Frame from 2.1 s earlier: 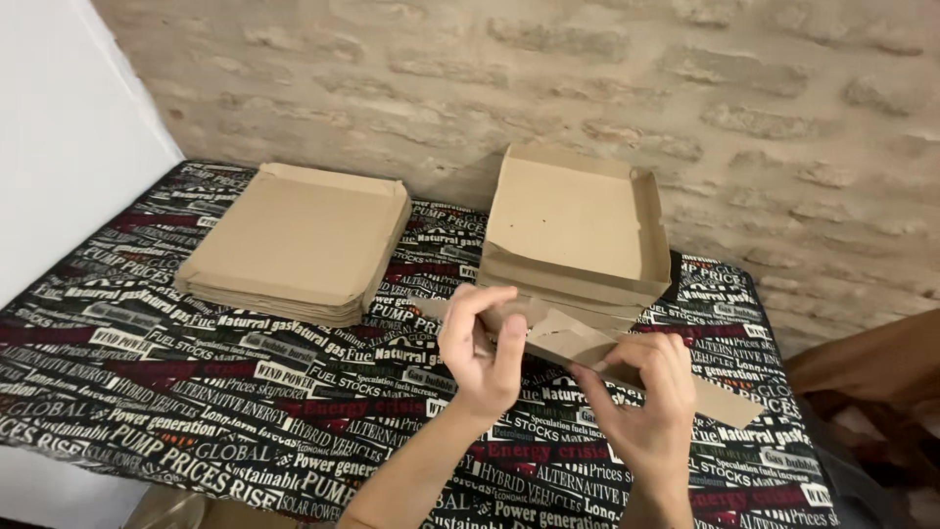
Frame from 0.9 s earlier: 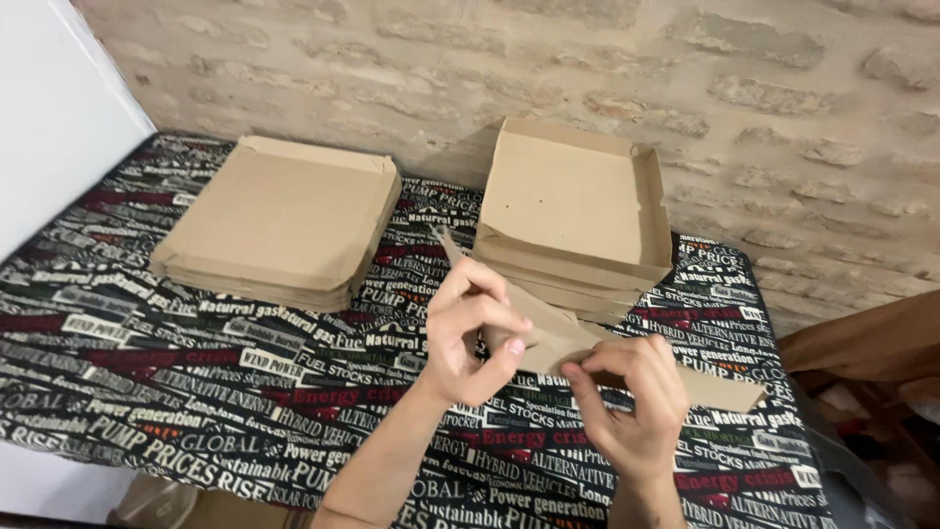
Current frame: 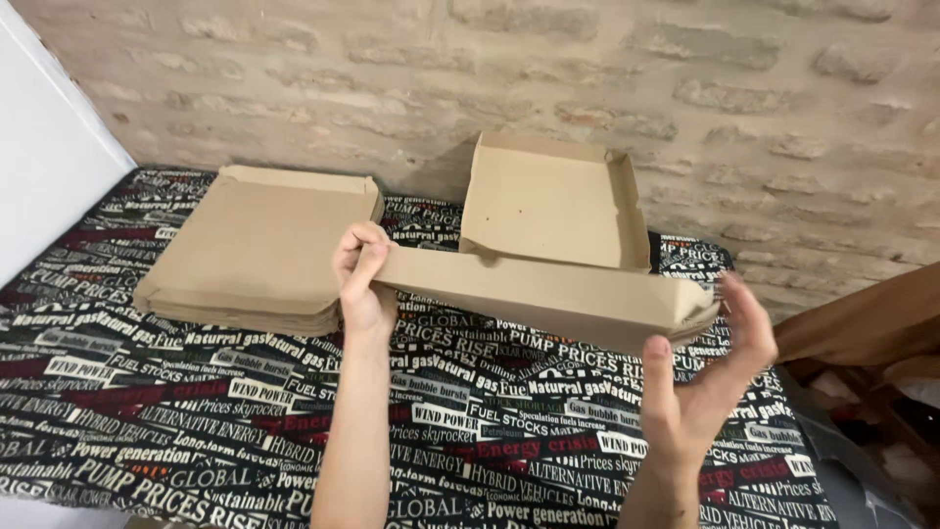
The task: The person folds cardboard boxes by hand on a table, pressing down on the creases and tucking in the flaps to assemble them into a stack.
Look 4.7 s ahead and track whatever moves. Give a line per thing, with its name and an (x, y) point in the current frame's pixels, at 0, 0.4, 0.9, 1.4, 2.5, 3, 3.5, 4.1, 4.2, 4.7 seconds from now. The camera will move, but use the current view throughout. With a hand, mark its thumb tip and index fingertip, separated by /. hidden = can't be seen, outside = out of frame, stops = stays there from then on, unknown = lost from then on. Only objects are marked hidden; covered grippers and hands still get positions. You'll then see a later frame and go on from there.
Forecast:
brown cardboard box lid: (536, 298) (584, 322) (558, 327) (552, 330) (543, 313) (548, 327) (552, 363) (549, 367) (549, 366) (539, 359)
left hand: (389, 251)/(383, 254) (449, 246)/(460, 253) (489, 299)/(493, 318) (467, 302)/(467, 308) (401, 268)/(397, 272) (424, 253)/(428, 257) (460, 310)/(459, 332) (465, 346)/(460, 313) (469, 361)/(460, 323) (470, 362)/(478, 353)
right hand: (664, 339)/(753, 306) (669, 335)/(733, 329) (562, 343)/(583, 328) (563, 343)/(574, 318) (649, 332)/(728, 317) (649, 352)/(687, 328) (589, 365)/(604, 345) (555, 379)/(596, 348) (557, 380)/(594, 348) (542, 390)/(565, 353)

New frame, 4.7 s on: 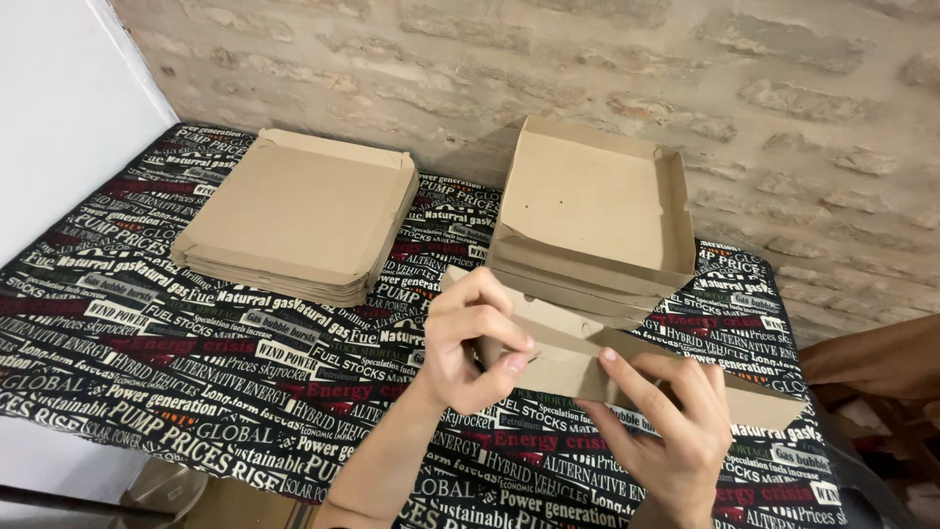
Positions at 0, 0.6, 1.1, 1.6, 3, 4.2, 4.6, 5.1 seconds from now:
brown cardboard box lid: (585, 357) (612, 341) (609, 300) (599, 322) (528, 267) (631, 141) (658, 132) (630, 148)
left hand: (515, 352)/(524, 344) (516, 327)/(500, 310) (452, 232)/(457, 234) (532, 271)/(538, 280) (334, 224)/(343, 223) (493, 179)/(456, 147) (535, 170)/(520, 149) (529, 192)/(513, 142)
right hand: (580, 389)/(611, 354) (599, 363)/(664, 346) (693, 345)/(782, 323) (610, 340)/(634, 295) (643, 342)/(675, 282) (721, 269)/(755, 230) (720, 253)/(761, 217) (693, 252)/(723, 210)

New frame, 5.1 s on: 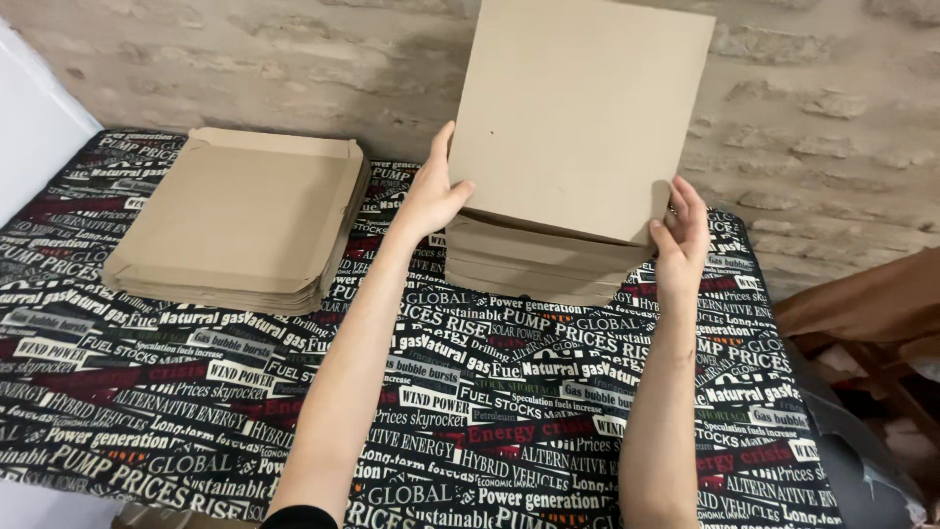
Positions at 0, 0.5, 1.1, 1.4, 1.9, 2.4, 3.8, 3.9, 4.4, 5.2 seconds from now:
brown cardboard box lid: (577, 121) (560, 157) (577, 158) (510, 198) (492, 272) (499, 298) (504, 288) (493, 289) (488, 292) (482, 303)
brown cardboard box tray: (551, 231) (494, 174) (421, 101) (367, 105) (489, 199) (493, 234) (492, 221) (491, 221) (486, 225) (473, 212)
left hand: (475, 179)/(453, 126) (491, 196)/(454, 144) (440, 233)/(419, 185) (407, 227)/(350, 188) (410, 252)/(373, 202) (483, 296)/(490, 268) (492, 268)/(458, 249) (398, 249)/(355, 224) (374, 241)/(358, 223) (331, 240)/(344, 237)
right hand: (654, 225)/(682, 178) (654, 238)/(672, 193) (657, 243)/(694, 187) (568, 273)/(586, 221) (656, 276)/(608, 216) (633, 282)/(617, 239) (649, 265)/(619, 233) (645, 267)/(618, 234) (629, 270)/(621, 234) (619, 262)/(616, 213)

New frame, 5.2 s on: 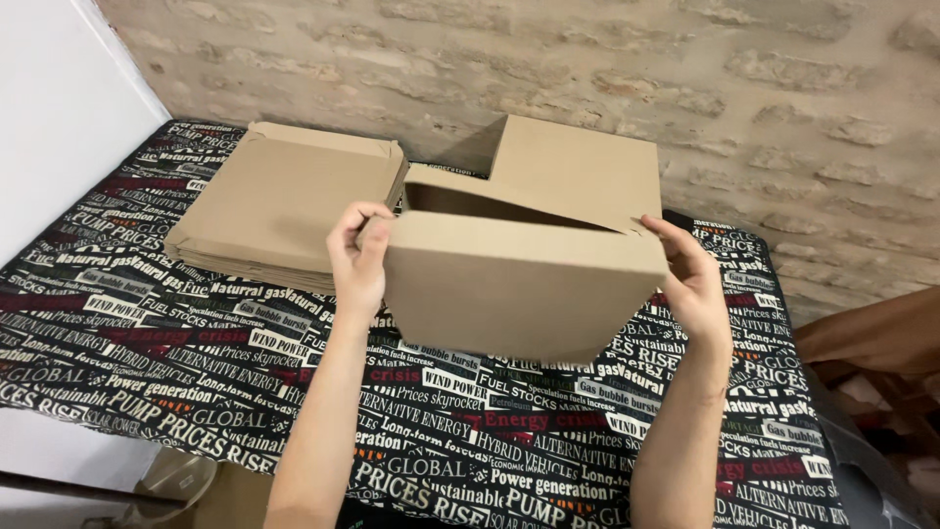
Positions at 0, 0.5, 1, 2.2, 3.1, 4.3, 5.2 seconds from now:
brown cardboard box lid: (514, 289) (505, 303) (486, 308) (509, 362) (523, 368) stops
left hand: (385, 218)/(394, 219) (397, 198)/(400, 203) (399, 184)/(404, 196) (411, 400)/(394, 393) (419, 396)/(427, 358) (427, 422)/(427, 355) (456, 387)/(439, 337)
right hand: (646, 262)/(646, 216) (624, 270)/(626, 241) (623, 339)/(608, 257) (536, 526)/(570, 446) (581, 477)/(618, 436) (560, 480)/(597, 439) (580, 440)/(615, 405)

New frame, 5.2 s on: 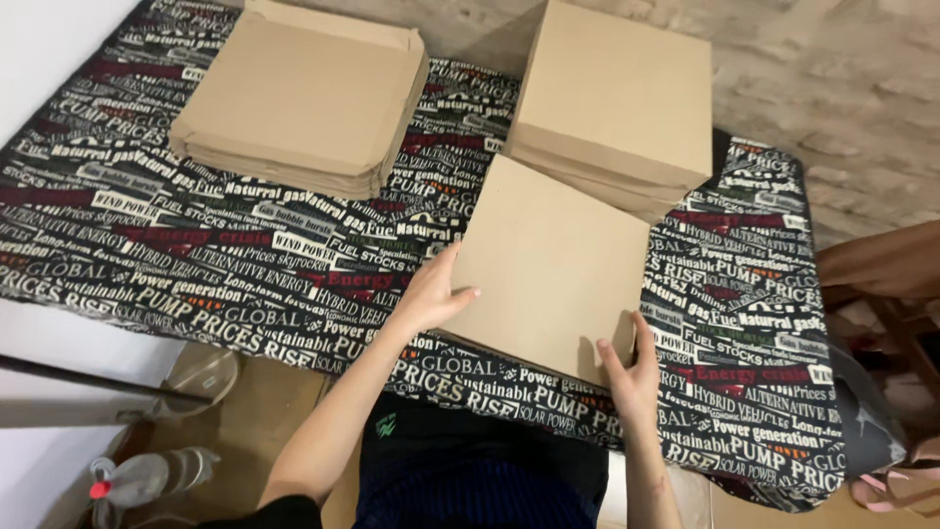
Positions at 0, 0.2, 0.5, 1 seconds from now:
brown cardboard box lid: (551, 270) (549, 266) (583, 273) (552, 271)
left hand: (481, 292)/(462, 244) (471, 304)/(456, 243) (450, 298)/(441, 247) (445, 261)/(395, 179)
right hand: (600, 344)/(635, 314) (604, 357)/(649, 326) (608, 361)/(687, 337) (609, 334)/(629, 297)

